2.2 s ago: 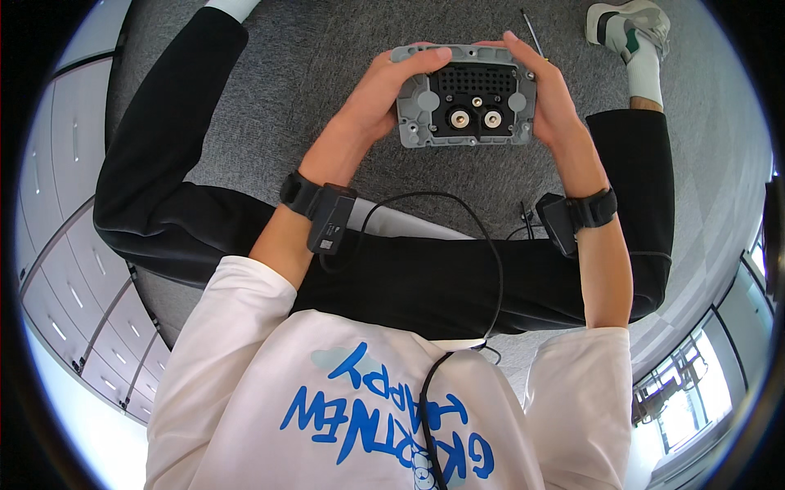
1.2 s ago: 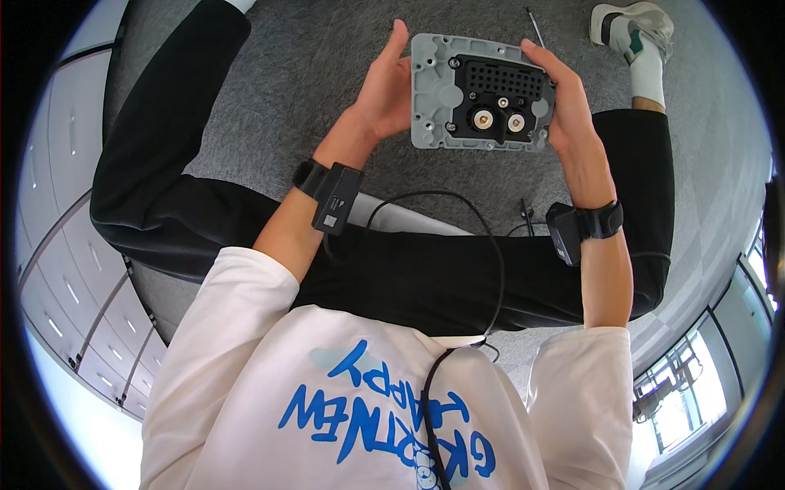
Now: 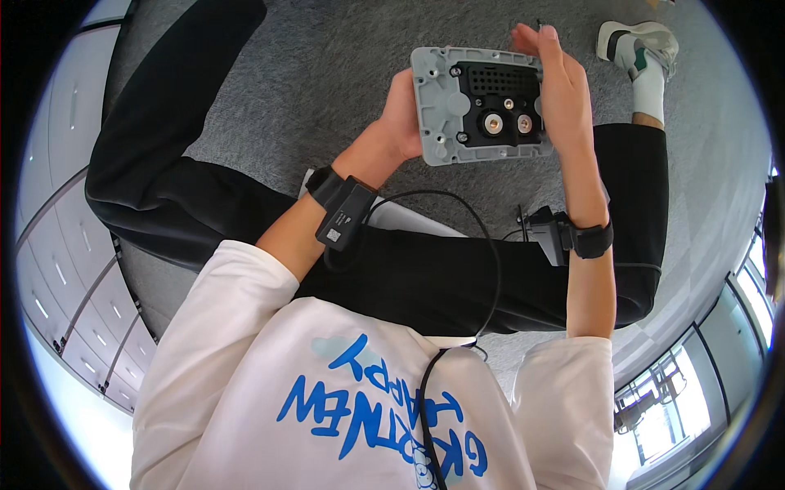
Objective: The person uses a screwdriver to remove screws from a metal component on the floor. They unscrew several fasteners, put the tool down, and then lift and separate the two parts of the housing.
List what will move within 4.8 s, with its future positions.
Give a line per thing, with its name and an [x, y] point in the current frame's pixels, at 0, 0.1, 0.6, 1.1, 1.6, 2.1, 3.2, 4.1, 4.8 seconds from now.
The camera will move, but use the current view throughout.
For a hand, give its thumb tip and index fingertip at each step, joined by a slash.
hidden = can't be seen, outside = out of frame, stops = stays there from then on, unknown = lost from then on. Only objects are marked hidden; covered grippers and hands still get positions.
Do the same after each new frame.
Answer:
gray metal connector housing with green seal: [483, 105] [481, 101] [527, 78] [612, 110] [633, 113] [623, 103] [632, 110] [606, 70] [593, 69]
black multi-pin connector block: [502, 81] [501, 74] [565, 77] [626, 89] [649, 92] [635, 82] [647, 81] [622, 54] [611, 54]
left hand: [429, 58]/[480, 64] [428, 58]/[480, 60] [527, 6]/[533, 26] [615, 186]/[652, 71] [634, 164]/[740, 98] [624, 158]/[695, 62] [636, 168]/[695, 73] [592, 151]/[668, 30] [574, 124]/[634, 24]
right hand: [545, 31]/[520, 37] [540, 23]/[530, 16] [579, 24]/[515, 11] [635, 109]/[596, 60] [636, 132]/[597, 83] [629, 133]/[589, 87] [635, 131]/[591, 83] [667, 104]/[620, 34] [640, 93]/[612, 52]

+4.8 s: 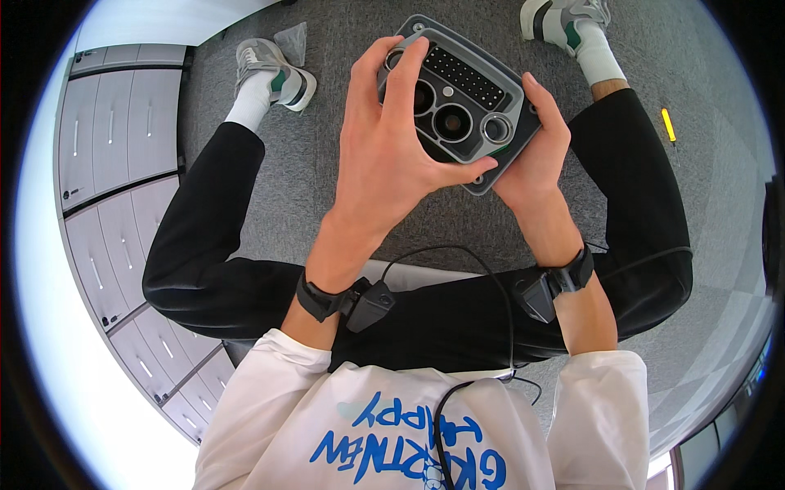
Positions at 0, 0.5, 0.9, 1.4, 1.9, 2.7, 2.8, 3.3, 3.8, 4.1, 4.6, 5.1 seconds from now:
left hand: [476, 160]/[430, 45] [475, 162]/[432, 64] [479, 160]/[431, 67] [480, 154]/[432, 66] [473, 163]/[422, 73] [470, 161]/[423, 69] [469, 159]/[424, 68] [465, 155]/[426, 66] [461, 159]/[421, 56] [460, 159]/[422, 61] [459, 160]/[426, 55] [455, 162]/[429, 61]
right hand: [532, 78]/[480, 65] [530, 79]/[475, 68] [530, 81]/[484, 71] [529, 83]/[487, 73] [523, 84]/[477, 74] [517, 86]/[465, 72] [519, 86]/[467, 72] [517, 86]/[476, 77] [513, 87]/[462, 73] [514, 87]/[462, 73] [515, 88]/[476, 78] [515, 92]/[474, 78]

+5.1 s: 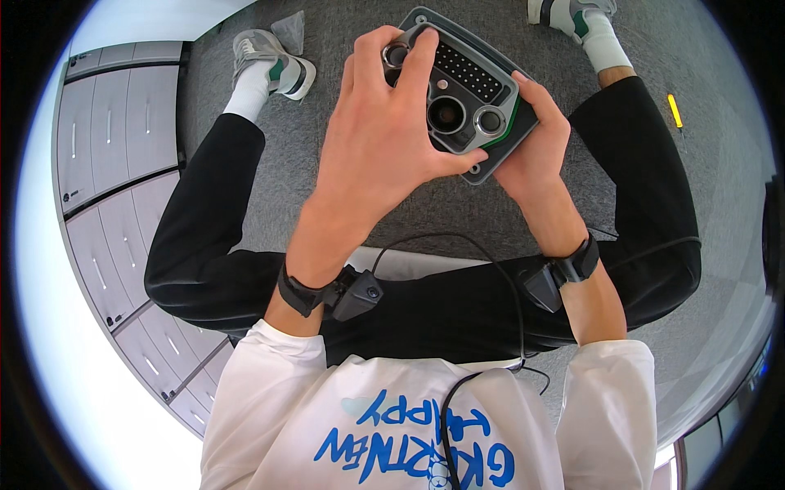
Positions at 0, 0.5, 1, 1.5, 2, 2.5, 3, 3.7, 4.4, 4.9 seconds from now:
black multi-pin connector block: [465, 72] [462, 76] [463, 68] [465, 66] [469, 59] [472, 60] [470, 58] [470, 64] [460, 61] [456, 57]
left hand: [461, 145]/[432, 42] [456, 147]/[429, 48] [460, 145]/[438, 24] [461, 144]/[448, 27] [474, 147]/[489, 76] [479, 146]/[497, 89] [471, 144]/[503, 89] [467, 138]/[474, 37] [458, 136]/[446, 26] [461, 140]/[442, 23]
right hand: [521, 73]/[478, 60] [515, 74]/[478, 61] [522, 72]/[477, 61] [526, 71]/[480, 59] [536, 72]/[479, 54] [536, 71]/[480, 53] [533, 72]/[482, 55] [531, 68]/[482, 52] [570, 69]/[471, 41] [581, 77]/[477, 44]

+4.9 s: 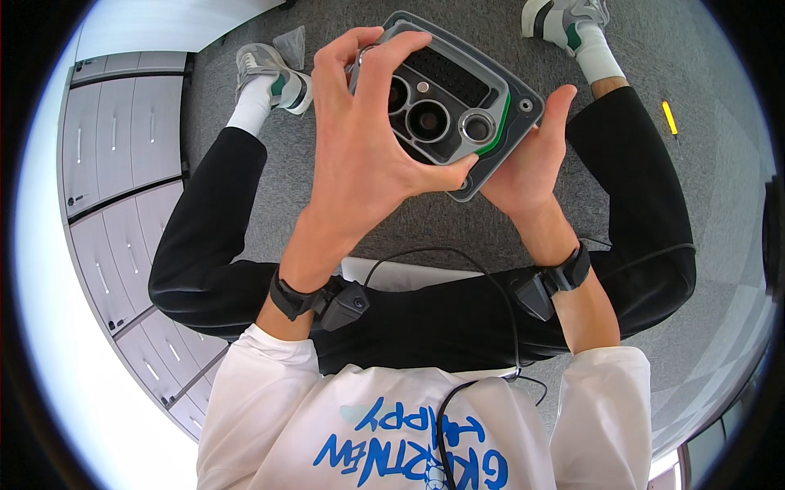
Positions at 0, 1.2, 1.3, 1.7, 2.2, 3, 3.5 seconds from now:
gray metal connector housing with green seal: [439, 103] [435, 110] [429, 109] [385, 103] [298, 85] [371, 58] [381, 74]
black multi-pin connector block: [449, 76] hidden hidden hidden [452, 90] stops
left hand: [453, 157]/[432, 45] [443, 158]/[407, 45] [440, 155]/[401, 43] [392, 142]/[319, 44] [250, 88]/[283, 69] [358, 53]/[357, 60] [336, 66]/[382, 60]
right hand: [571, 91]/[469, 63] [541, 82]/[465, 66] [541, 84]/[467, 67] [532, 78]/[448, 74] [524, 77]/[446, 74] [510, 79]/[443, 81] [508, 75]/[441, 78]

